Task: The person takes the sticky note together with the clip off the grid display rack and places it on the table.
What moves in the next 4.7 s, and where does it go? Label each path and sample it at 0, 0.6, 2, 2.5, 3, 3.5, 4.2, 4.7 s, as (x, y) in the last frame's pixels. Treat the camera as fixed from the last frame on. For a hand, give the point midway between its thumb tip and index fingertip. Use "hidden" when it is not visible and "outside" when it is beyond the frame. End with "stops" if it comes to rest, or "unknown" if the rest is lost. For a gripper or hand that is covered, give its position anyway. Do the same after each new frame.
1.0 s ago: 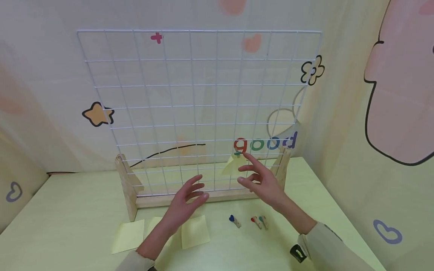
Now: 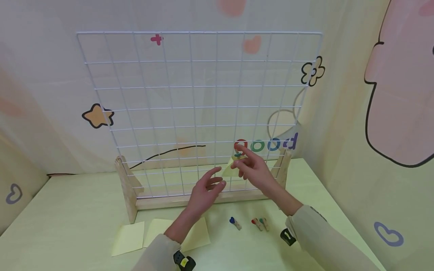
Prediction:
yellow sticky note: (231, 168) (234, 169) (236, 171) (235, 170) (234, 171) (230, 174) (226, 182) (215, 191)
small wooden clip with teal decoration: (238, 156) (237, 154) (240, 148) (242, 149) (242, 149) (243, 151) (248, 159) (256, 171)
left hand: (226, 172) (231, 169) (229, 170) (228, 171) (227, 171) (224, 175) (218, 182) (208, 189)
right hand: (236, 152) (236, 151) (238, 148) (241, 145) (241, 146) (240, 149) (246, 158) (252, 167)

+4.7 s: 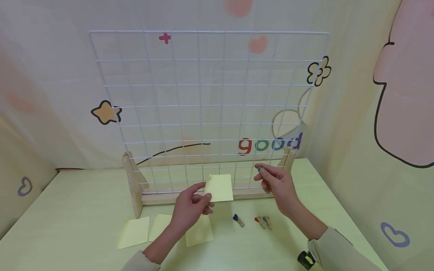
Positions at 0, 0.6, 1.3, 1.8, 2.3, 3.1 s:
yellow sticky note: (219, 188) (209, 204) (203, 232) (199, 254) (198, 262) (200, 261)
small wooden clip with teal decoration: (260, 169) (268, 185) (274, 205) (277, 215) stops
left hand: (212, 186) (204, 196) (200, 222) (196, 241) (194, 248) (196, 258)
right hand: (256, 166) (265, 182) (270, 199) (272, 208) (272, 211) (272, 212)

